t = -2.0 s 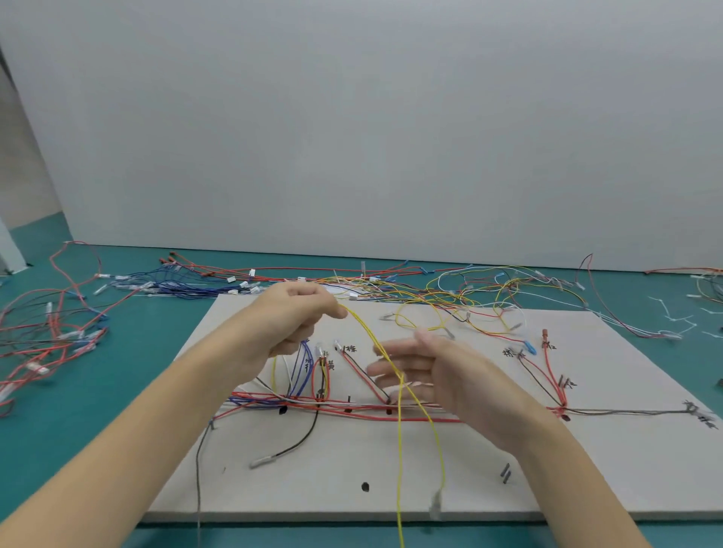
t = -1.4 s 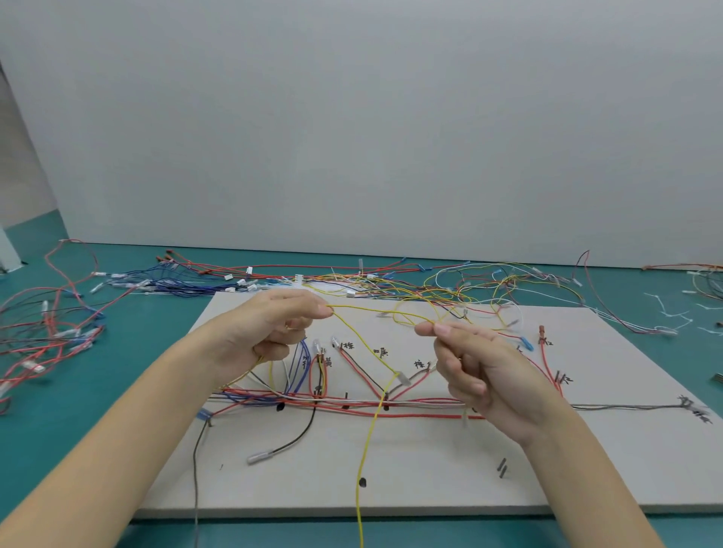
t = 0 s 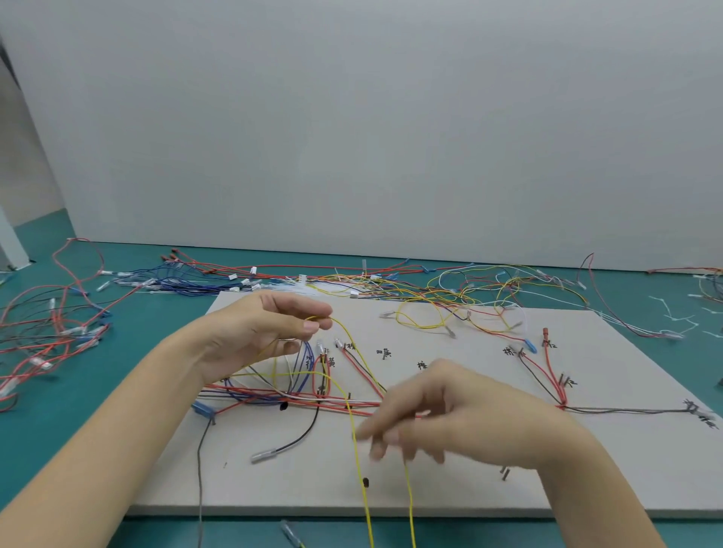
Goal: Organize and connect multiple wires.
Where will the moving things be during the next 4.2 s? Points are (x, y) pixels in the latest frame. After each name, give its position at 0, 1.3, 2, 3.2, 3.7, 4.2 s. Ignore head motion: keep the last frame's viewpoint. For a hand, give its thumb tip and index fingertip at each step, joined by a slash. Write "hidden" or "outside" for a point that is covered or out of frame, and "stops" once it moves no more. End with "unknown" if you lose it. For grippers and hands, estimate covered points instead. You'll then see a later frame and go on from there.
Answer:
yellow wire: (356, 350) (388, 363) (379, 443) (386, 349) (377, 357) (383, 389)
left hand: (315, 339)/(331, 315) (270, 384)/(272, 399) (228, 253)/(212, 272) (253, 332)/(273, 331) (291, 366)/(304, 354) (250, 369)/(245, 370)
right hand: (382, 431)/(354, 436) (432, 349)/(425, 337) (419, 431)/(405, 424) (441, 341)/(430, 329) (436, 352)/(424, 345) (426, 381)/(432, 388)

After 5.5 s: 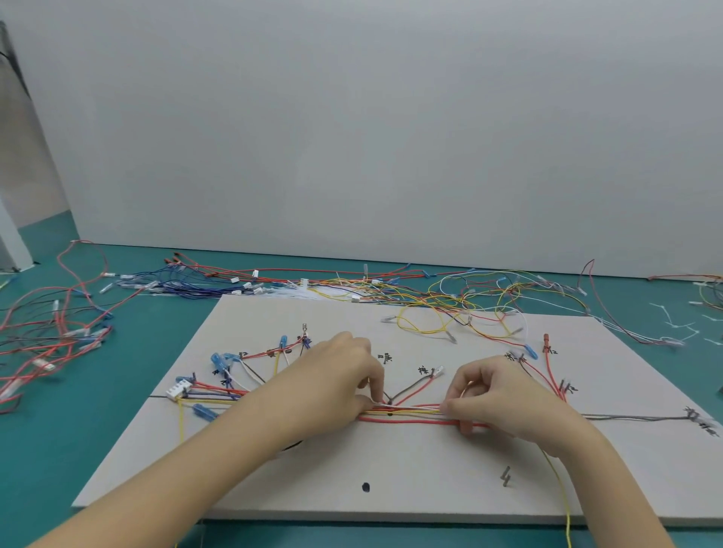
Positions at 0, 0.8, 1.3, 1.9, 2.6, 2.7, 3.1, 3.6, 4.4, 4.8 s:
yellow wire: (407, 412) (430, 406) (420, 409) (421, 394) (403, 379) (400, 379) (388, 378) (387, 390) (387, 377) (382, 416)
left hand: (378, 388)/(388, 389) (416, 399)/(388, 405) (395, 408)/(396, 400) (398, 403)/(396, 401) (396, 401)/(396, 402) (396, 399)/(396, 401) (396, 400)/(395, 399) (353, 355)/(346, 360) (378, 382)/(388, 387) (394, 394)/(397, 396)
right hand: (442, 410)/(450, 414) (451, 399)/(457, 408) (444, 406)/(446, 411) (443, 377)/(446, 387) (404, 354)/(421, 346) (397, 354)/(415, 345) (378, 352)/(394, 339) (373, 343)/(370, 333) (376, 408)/(370, 424) (388, 419)/(374, 422)

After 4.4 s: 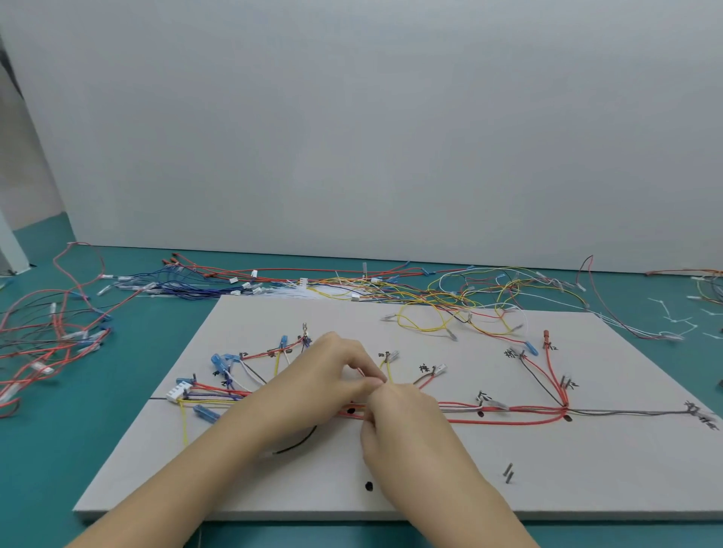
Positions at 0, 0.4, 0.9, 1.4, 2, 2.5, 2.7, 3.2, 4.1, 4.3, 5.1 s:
yellow wire: (389, 375) (384, 415) (430, 418) (446, 404) (447, 404) (446, 403) (447, 404) (442, 405) (378, 389) (377, 388) (391, 388)
white wiring board with harness: (413, 403) (413, 403) (413, 403) (413, 403) (413, 403) (413, 403) (413, 403) (410, 402) (345, 387) stops
left hand: (380, 381)/(389, 386) (396, 392)/(399, 395) (405, 399)/(409, 398) (404, 397)/(407, 398) (400, 398)/(399, 404) (399, 392)/(398, 401) (397, 393)/(396, 399) (392, 393)/(393, 395) (321, 370)/(325, 375) (316, 367)/(319, 373) (376, 376)/(375, 382)
right hand: (378, 407)/(372, 423) (390, 418)/(376, 421) (464, 435)/(463, 435) (553, 412)/(553, 413) (546, 408)/(555, 403) (553, 406)/(555, 403) (551, 406)/(553, 405) (547, 407)/(553, 407) (479, 390)/(485, 393) (473, 389)/(481, 394) (549, 393)/(543, 393)

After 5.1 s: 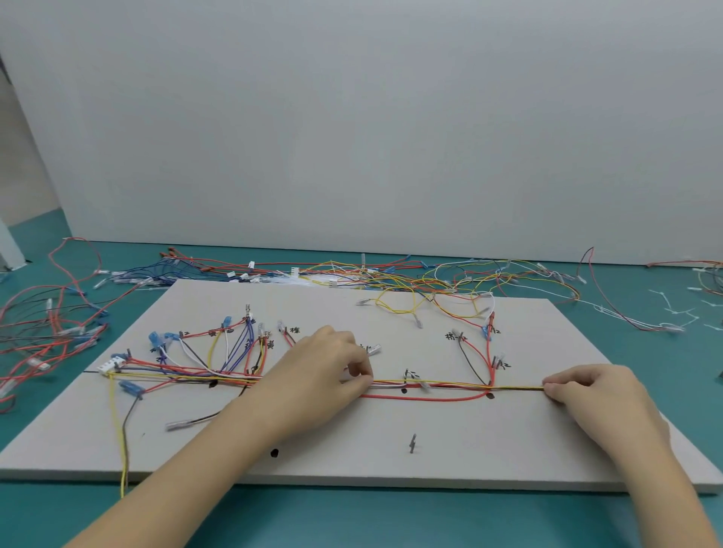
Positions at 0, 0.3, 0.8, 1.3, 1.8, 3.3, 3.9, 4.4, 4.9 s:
yellow wire: (390, 382) (392, 381) (381, 382) (382, 384) (381, 384) (377, 385) (406, 380) (375, 383) (374, 385)
left hand: (374, 369)/(374, 376) (403, 381)/(409, 372) (448, 384)/(455, 366) (452, 387)/(458, 381) (448, 385)/(454, 384) (439, 382)/(447, 382) (407, 353)/(415, 353) (327, 366)/(319, 371) (326, 372)/(327, 374)
right hand: (549, 386)/(543, 386) (564, 381)/(543, 378) (585, 382)/(563, 373) (598, 390)/(590, 377) (613, 402)/(597, 406) (599, 394)/(628, 371) (579, 385)/(578, 343) (448, 358)/(451, 366) (420, 369)/(420, 379)

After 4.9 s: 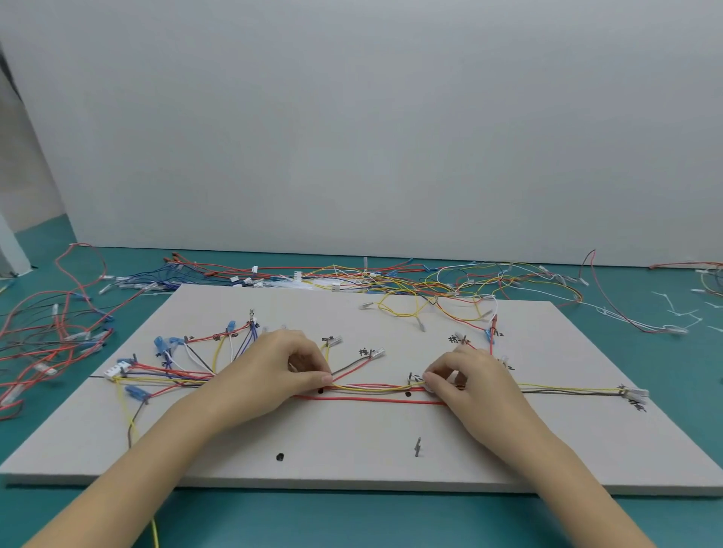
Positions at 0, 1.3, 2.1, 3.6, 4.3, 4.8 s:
left hand: (331, 376)/(331, 378) (323, 379)/(323, 382) (325, 380)/(323, 378) (329, 379)/(343, 387) (289, 364)/(293, 363) (209, 367)/(204, 358)
right hand: (424, 372)/(424, 382) (428, 379)/(428, 387) (415, 372)/(412, 376) (440, 387)/(440, 382) (404, 365)/(409, 375) (403, 367)/(410, 377)

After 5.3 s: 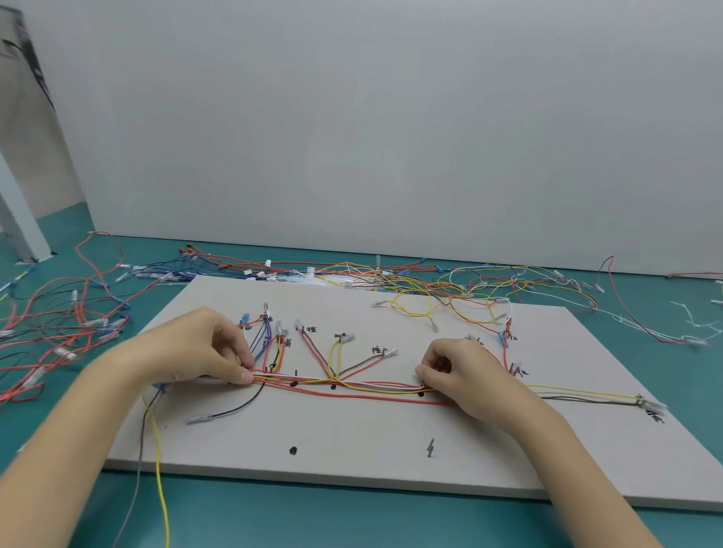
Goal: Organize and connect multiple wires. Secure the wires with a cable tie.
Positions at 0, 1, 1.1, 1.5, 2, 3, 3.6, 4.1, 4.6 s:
yellow wire: (384, 391) (502, 408) (499, 407) (493, 410) stops
white wiring board with harness: (357, 380) (468, 399) stops
white cable tie: hidden hidden hidden hidden hidden (274, 234) (382, 296) (371, 313) (410, 309)
left hand: (253, 381)/(254, 368) (373, 398)/(362, 395) (361, 373)/(354, 374) (246, 286)/(256, 284) (288, 281)/(290, 296) (249, 235)/(250, 233) (353, 300)/(354, 295) (339, 309)/(341, 305) (357, 356)/(363, 349)
right hand: (416, 365)/(424, 376) (525, 388)/(536, 398) (525, 387)/(535, 399) (511, 366)/(523, 388) (512, 366)/(520, 386) (515, 356)/(518, 371) (419, 281)/(408, 289) (410, 313)/(408, 303) (424, 303)/(427, 286)

